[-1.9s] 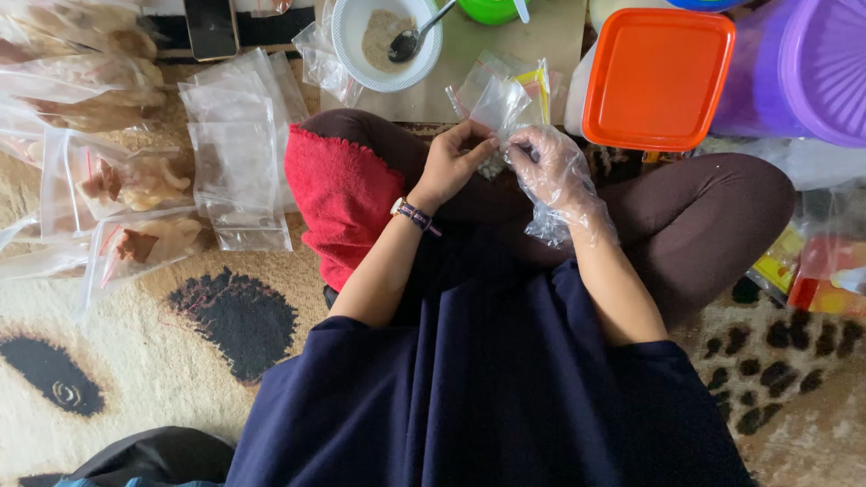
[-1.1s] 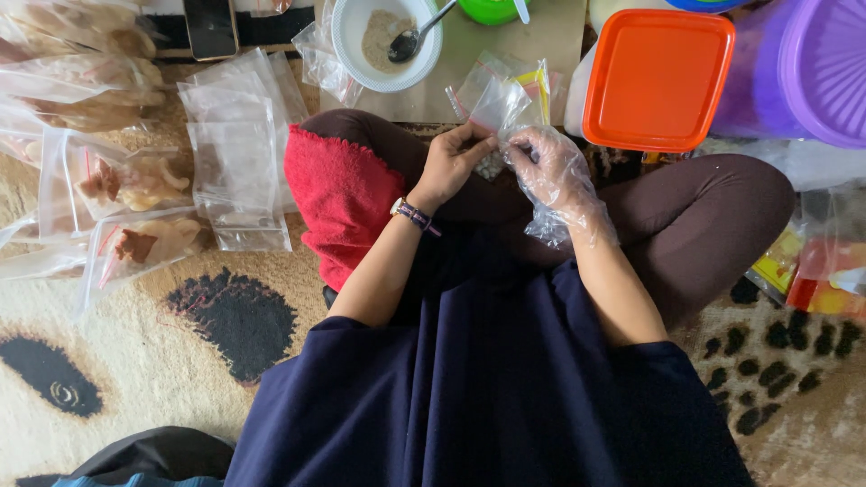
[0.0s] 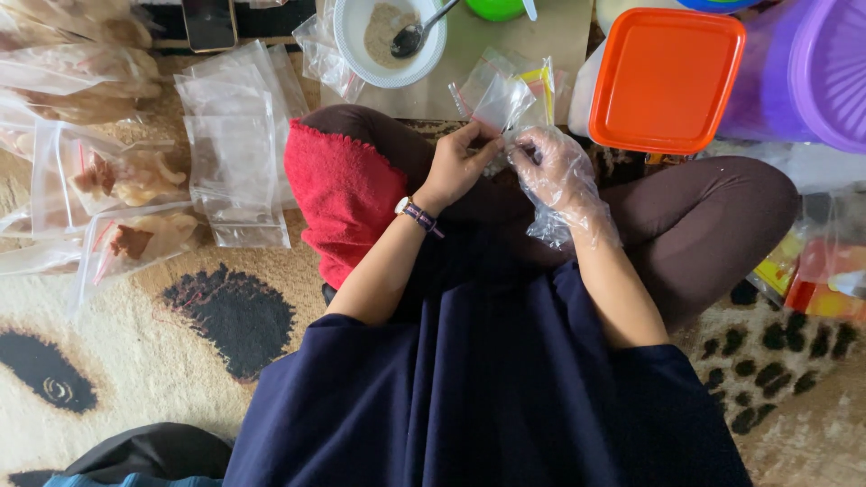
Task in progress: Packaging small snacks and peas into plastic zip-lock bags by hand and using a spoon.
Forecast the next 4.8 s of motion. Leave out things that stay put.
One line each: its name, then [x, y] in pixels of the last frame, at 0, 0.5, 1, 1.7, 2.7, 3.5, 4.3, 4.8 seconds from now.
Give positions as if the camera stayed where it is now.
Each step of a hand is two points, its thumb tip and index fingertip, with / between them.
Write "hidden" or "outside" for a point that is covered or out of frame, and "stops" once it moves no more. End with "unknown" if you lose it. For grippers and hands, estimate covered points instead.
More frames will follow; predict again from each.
left hand: [499, 140]/[497, 142] [500, 140]/[498, 143] [500, 141]/[498, 143] [500, 144]/[498, 143] [502, 146]/[499, 147] [502, 145]/[498, 143] [497, 135]/[498, 143] [483, 113]/[485, 115]
right hand: [506, 148]/[515, 145] [504, 147]/[514, 145] [505, 150]/[515, 148] [507, 150]/[514, 147] [507, 152]/[514, 147] [506, 150]/[514, 144] [508, 151]/[518, 153] [502, 174]/[506, 172]

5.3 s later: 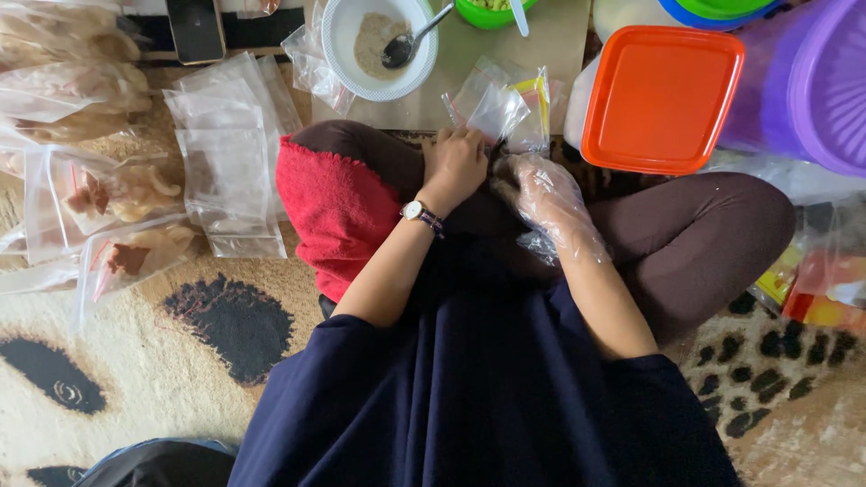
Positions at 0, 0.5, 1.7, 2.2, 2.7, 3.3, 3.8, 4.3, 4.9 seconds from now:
small clear zip-lock bag: [497, 112] [497, 104] [497, 85] [497, 85] [498, 85] stops
left hand: [484, 154]/[477, 153] [487, 137]/[479, 140] [503, 119]/[482, 84] [499, 121]/[486, 90] [495, 119]/[489, 94] [495, 124]/[490, 91] [486, 117]/[488, 96] stops
right hand: [492, 185]/[501, 172] [487, 180]/[495, 163] [495, 158]/[500, 153] [492, 159]/[499, 150] [491, 165]/[496, 152] [489, 168]/[498, 158] [489, 170]/[495, 153] [486, 168]/[498, 160] [486, 174]/[494, 164]

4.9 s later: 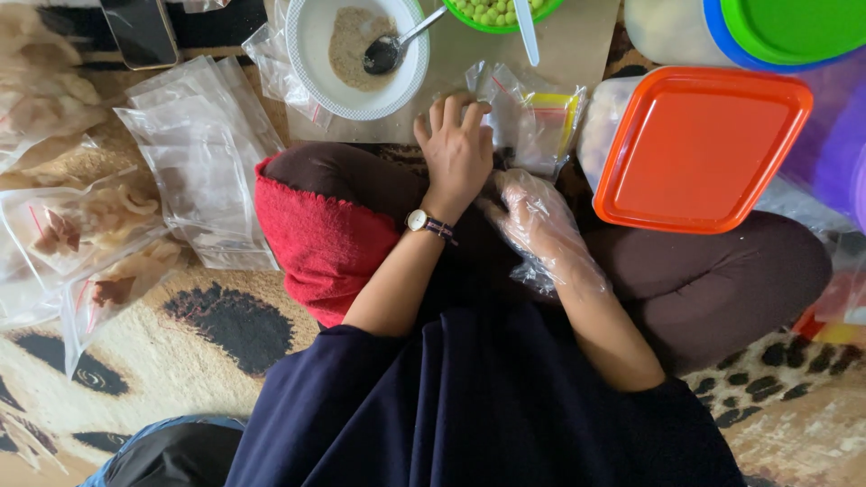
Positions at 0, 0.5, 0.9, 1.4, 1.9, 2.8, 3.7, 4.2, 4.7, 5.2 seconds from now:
small clear zip-lock bag: [502, 106] [501, 106] [500, 113] [498, 115] [498, 112] [498, 154] [496, 155] [499, 141] [499, 149] [484, 167]
left hand: [486, 132]/[486, 114] [499, 148]/[486, 108] [489, 146]/[481, 109] [496, 149]/[483, 120] [488, 139]/[486, 136] [482, 143]/[480, 143] [509, 228]/[514, 191] [520, 195]/[520, 139] [519, 202]/[501, 144] [512, 210]/[504, 166]
right hand: [481, 205]/[492, 191] [480, 207]/[493, 190] [476, 209]/[488, 190] [480, 214]/[489, 194] [488, 214]/[498, 201] [486, 213]/[497, 165] [526, 170]/[523, 160] [509, 173]/[516, 165] [513, 168]/[509, 183] [483, 192]/[486, 192]

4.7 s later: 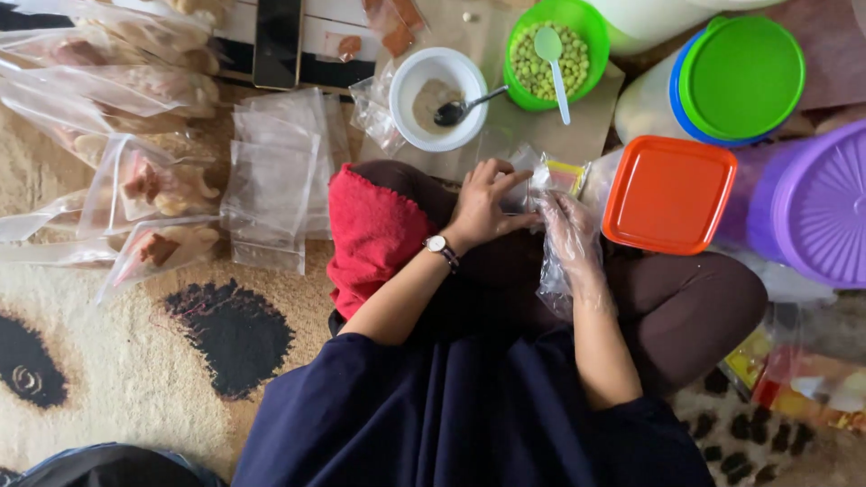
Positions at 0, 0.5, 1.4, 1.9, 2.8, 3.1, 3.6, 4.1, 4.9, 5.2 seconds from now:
left hand: [536, 223]/[530, 175] [530, 230]/[530, 190] [527, 221]/[522, 190] [530, 219]/[521, 191] [527, 218]/[523, 188] [526, 213]/[524, 191] [525, 213]/[523, 194] [522, 213]/[523, 195] [521, 209]/[524, 195] [518, 207]/[524, 196]

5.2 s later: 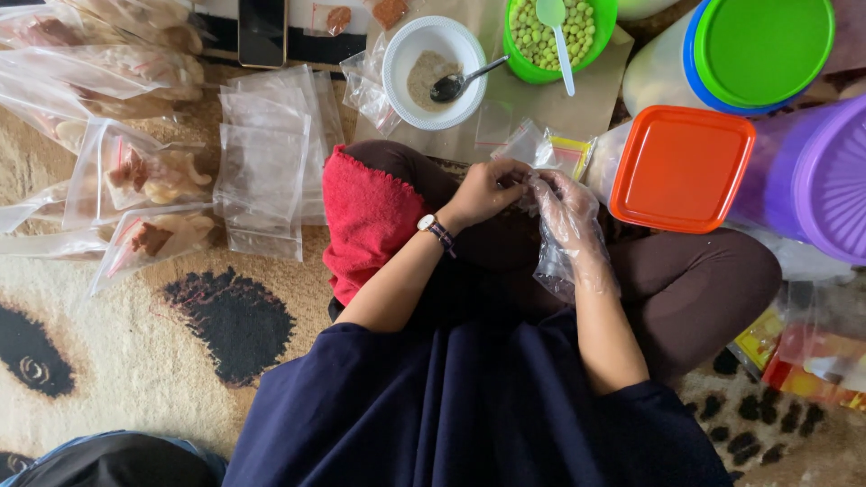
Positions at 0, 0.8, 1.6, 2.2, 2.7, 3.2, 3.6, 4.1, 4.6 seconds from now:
left hand: [524, 189]/[531, 176] [523, 189]/[531, 174] [523, 188]/[531, 173] [523, 184]/[527, 171] [521, 173]/[521, 164] [518, 167]/[513, 158] [521, 172]/[516, 162] [523, 174]/[519, 163] [527, 176]/[519, 165]

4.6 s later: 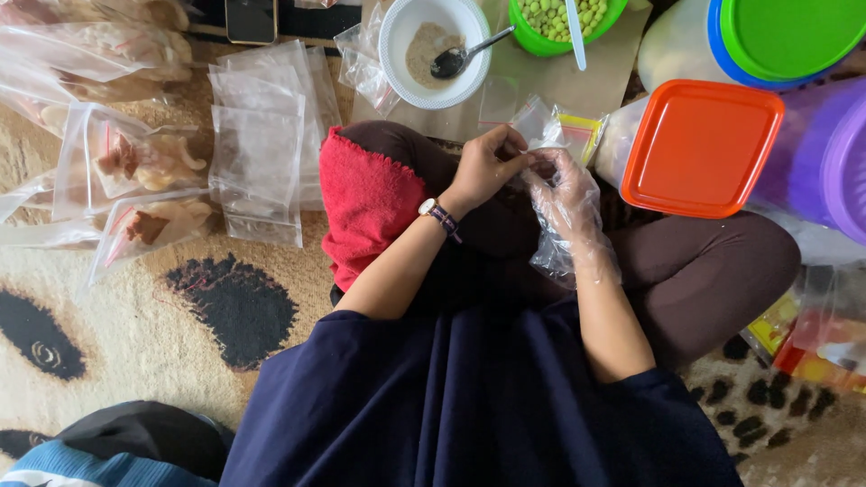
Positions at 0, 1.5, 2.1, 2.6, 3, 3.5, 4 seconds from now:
small clear zip-lock bag: [534, 131] [542, 126] [530, 155] stops

